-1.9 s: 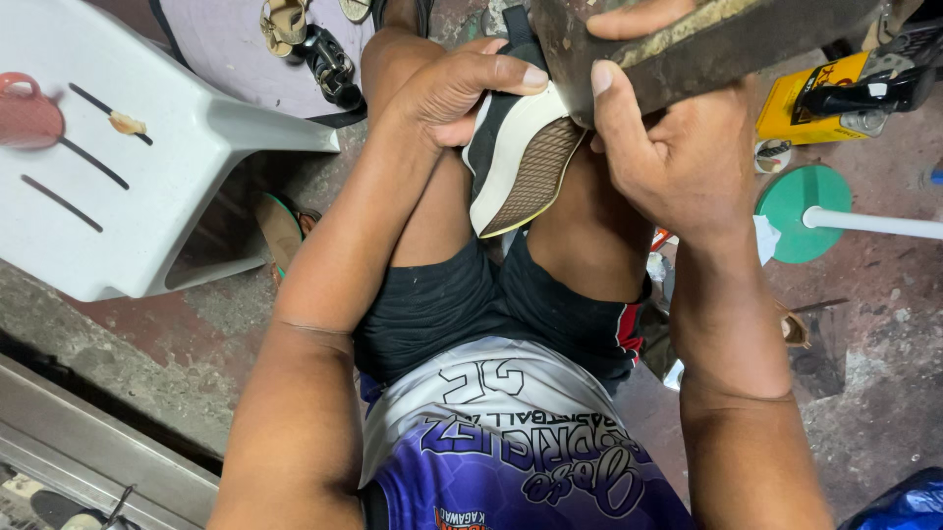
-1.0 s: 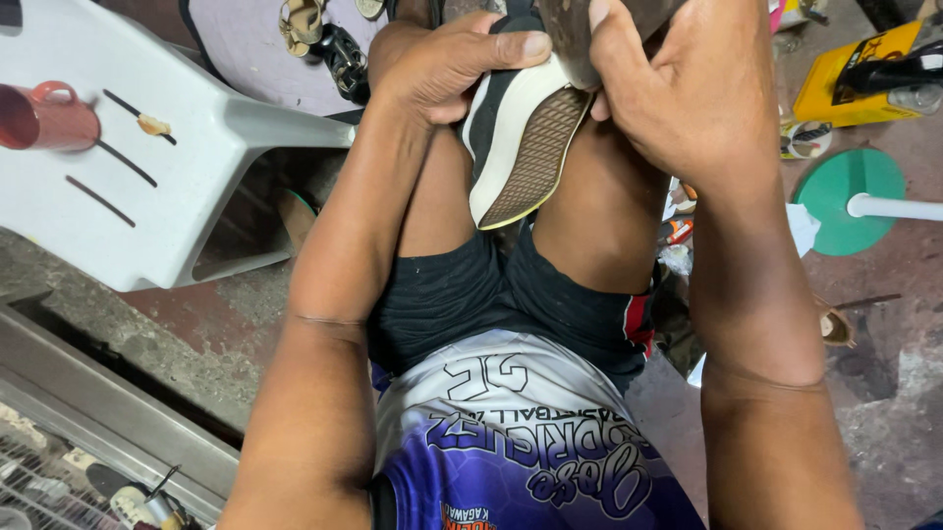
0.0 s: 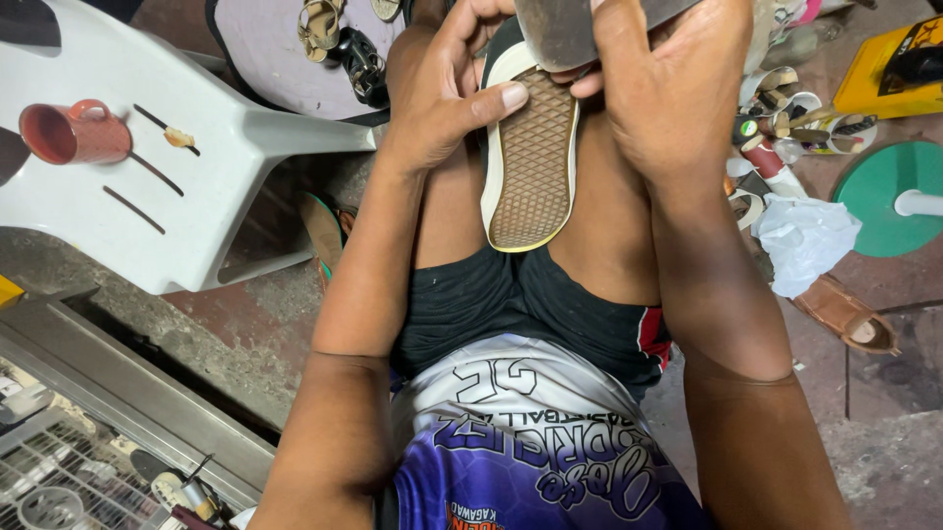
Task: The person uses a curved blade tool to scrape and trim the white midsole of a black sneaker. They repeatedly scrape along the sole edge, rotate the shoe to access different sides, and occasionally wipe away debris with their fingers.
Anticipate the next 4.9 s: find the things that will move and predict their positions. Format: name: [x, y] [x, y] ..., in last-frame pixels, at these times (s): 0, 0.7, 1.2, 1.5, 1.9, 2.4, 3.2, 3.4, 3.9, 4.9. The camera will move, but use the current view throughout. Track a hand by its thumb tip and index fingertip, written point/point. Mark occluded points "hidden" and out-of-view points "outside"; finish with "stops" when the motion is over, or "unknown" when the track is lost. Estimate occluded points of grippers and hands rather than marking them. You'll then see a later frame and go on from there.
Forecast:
black sneaker with white midsole: [529, 140] [531, 139] [530, 135] [530, 136] [527, 131] [546, 139] [566, 158] [572, 157] [573, 155] [584, 158]
curved metal blade tool: [582, 24] [608, 21] [620, 22] [629, 26] [678, 91] [663, 254] [607, 297] [607, 298] [611, 295] [624, 299]
left hand: [515, 95]/[521, 8] [517, 92]/[523, 10] [518, 91]/outside [522, 92]/[521, 1] [536, 134]/[524, 25] [568, 215]/[540, 70] [557, 226]/[535, 122] [559, 223]/[531, 123] [562, 227]/[543, 124] [571, 224]/[541, 122]
right hand: outside outside/[597, 32] [612, 15]/[617, 44] [609, 27]/[614, 39] [612, 82]/[637, 51] [623, 233]/[656, 194] [590, 275]/[602, 267] [585, 277]/[596, 265] [590, 280]/[594, 261] [607, 287]/[612, 258]

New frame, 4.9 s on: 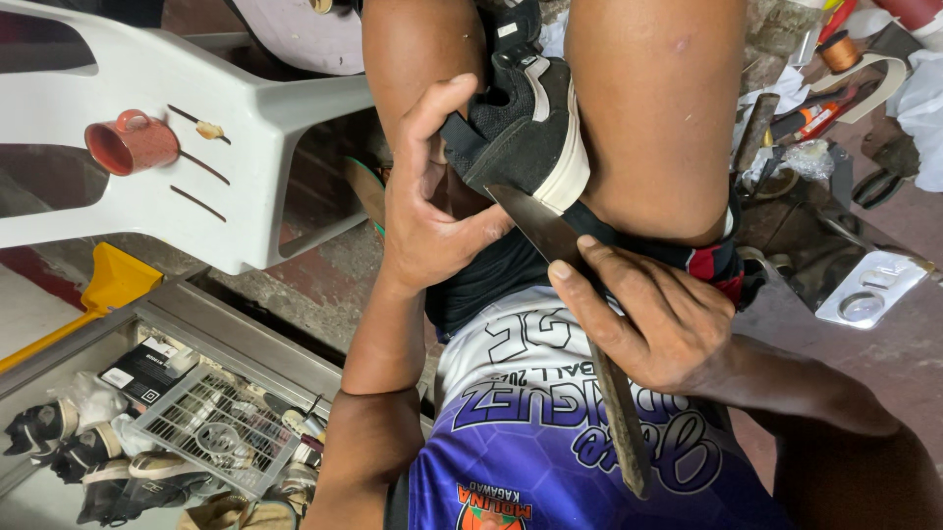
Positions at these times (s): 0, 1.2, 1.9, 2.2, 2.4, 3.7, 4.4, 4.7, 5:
curved metal blade tool: [586, 302] [590, 311] [585, 311] [588, 311] [593, 312] [611, 317] [600, 321] [599, 318] [591, 316]
left hand: [526, 210]/[462, 94] [527, 234]/[494, 111] [526, 239]/[488, 112] [525, 235]/[474, 104] [524, 235]/[470, 101] [520, 229]/[471, 105] [520, 233]/[479, 107] [519, 232]/[471, 92] [528, 236]/[463, 71]
right hand: [574, 282]/[562, 259] [560, 294]/[554, 268] [566, 291]/[546, 263] [572, 292]/[548, 265] [576, 293]/[558, 266] [595, 296]/[581, 277] [588, 295]/[567, 273] [585, 290]/[562, 269] [576, 294]/[554, 267]

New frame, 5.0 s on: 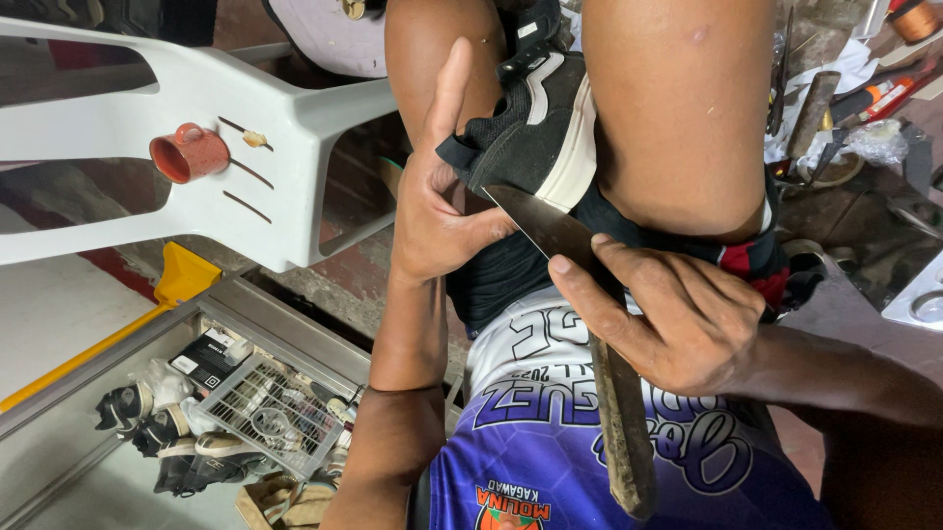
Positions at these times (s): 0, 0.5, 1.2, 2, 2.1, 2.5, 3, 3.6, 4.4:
black sneaker with white midsole: [533, 124] [539, 120] [534, 116] [541, 121] [543, 123] [539, 124] [532, 120] [498, 135] [504, 8]
curved metal blade tool: [598, 309] [600, 309] [617, 311] [605, 316] [601, 315] [596, 310] [606, 311] hidden hidden
left hand: [531, 226]/[463, 57] [511, 230]/[446, 58] [521, 211]/[431, 44] [523, 234]/[458, 62] [526, 233]/[462, 64] [514, 229]/[456, 64] [517, 225]/[467, 65] [504, 218]/[441, 62] [485, 8]/outside
right hand: [585, 286]/[557, 259] [579, 280]/[550, 257] [592, 285]/[573, 263] [582, 284]/[564, 266] [575, 284]/[560, 267] [577, 282]/[558, 262] [584, 283]/[563, 262] [725, 285]/[736, 246] [826, 64]/[831, 65]

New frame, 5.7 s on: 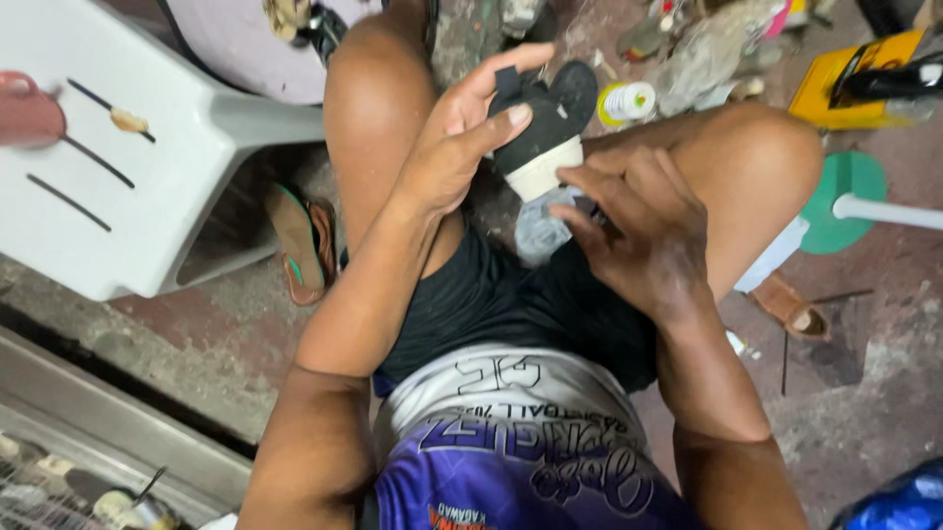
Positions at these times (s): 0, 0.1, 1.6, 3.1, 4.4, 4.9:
black sneaker with white midsole: [533, 135] [533, 132] [553, 155] [544, 174] [561, 150] [573, 117]
left hand: [526, 118]/[545, 54] [526, 116]/[543, 56] [535, 123]/[566, 73] [558, 153]/[577, 93] [560, 140]/[573, 90] [547, 114]/[549, 63]
right hand: [551, 203]/[563, 170] [554, 200]/[566, 168] [682, 107]/[695, 110] [579, 198]/[582, 184] [798, 257]/[763, 273] [830, 400]/[789, 390]

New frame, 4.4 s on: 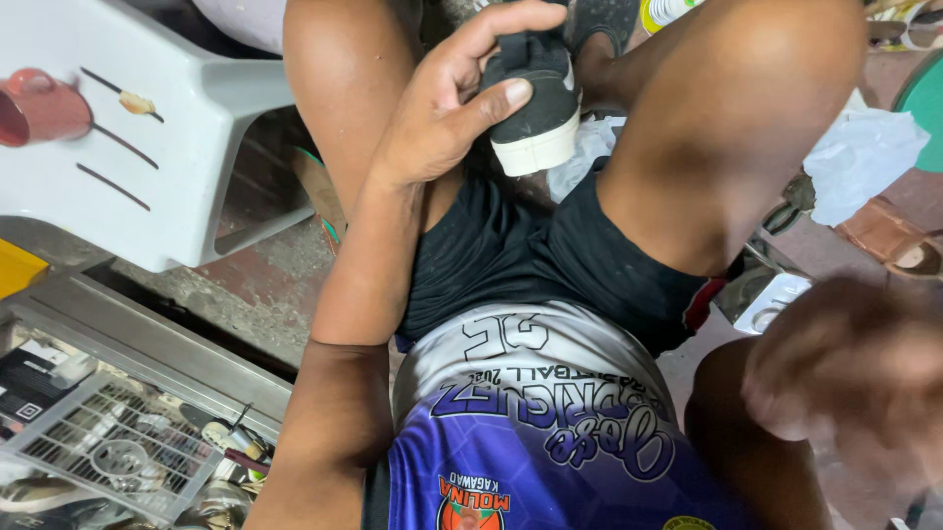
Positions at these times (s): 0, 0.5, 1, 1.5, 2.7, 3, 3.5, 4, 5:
black sneaker with white midsole: [533, 103] [553, 58] [522, 31] [506, 66] [506, 120] [500, 109] stops
curved metal blade tool: hidden hidden hidden hidden [694, 142] [690, 135] [666, 186] [666, 165] [648, 174]
left hand: [529, 92]/[544, 26] [515, 60]/outside [491, 31]/outside [462, 0]/outside [500, 71]/outside [491, 120]/outside [503, 158]/outside [505, 154]/outside [508, 148]/outside
right hand: [821, 223]/[780, 241] [851, 394]/[803, 379] [666, 144]/[693, 124] [692, 141]/[707, 136] [622, 133]/[701, 91] [627, 134]/[700, 83] [578, 168]/[649, 117] [579, 155]/[639, 100] [567, 157]/[621, 110]

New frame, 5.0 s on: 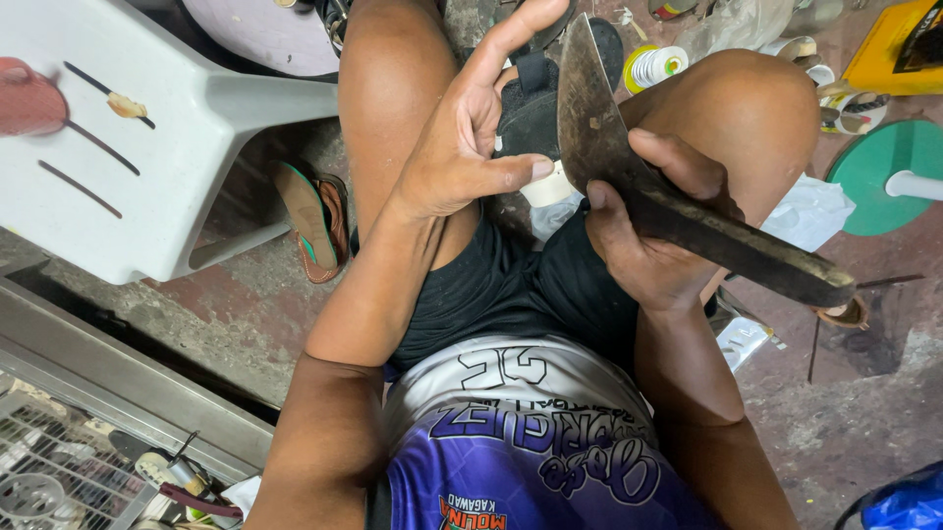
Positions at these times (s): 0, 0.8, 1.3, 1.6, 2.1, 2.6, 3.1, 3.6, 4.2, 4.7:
black sneaker with white midsole: [533, 135] [567, 141] [569, 134] [574, 133] [573, 130] [576, 132] [584, 127] [585, 125] [571, 123] [563, 122]
curved metal blade tool: [666, 209] [587, 302] [581, 289] [584, 289] [592, 286] [606, 293] [611, 290] [607, 282] [629, 292] [643, 276]
left hand: [538, 176]/[542, 25] [549, 256]/[534, 88] [559, 236]/[531, 88] [559, 233]/[537, 83] [560, 218]/[528, 65] [555, 214]/[520, 66] [569, 218]/[519, 48] [569, 215]/[512, 39] [560, 194]/[494, 27] [572, 190]/[526, 5]
right hand: [591, 188]/[647, 151] [577, 258]/[592, 256] [582, 252]/[595, 244] [584, 241]/[598, 241] [593, 247]/[602, 243] [604, 254]/[615, 252] [611, 260]/[622, 246] [607, 249]/[619, 237] [615, 252]/[630, 245] [612, 240]/[629, 239]

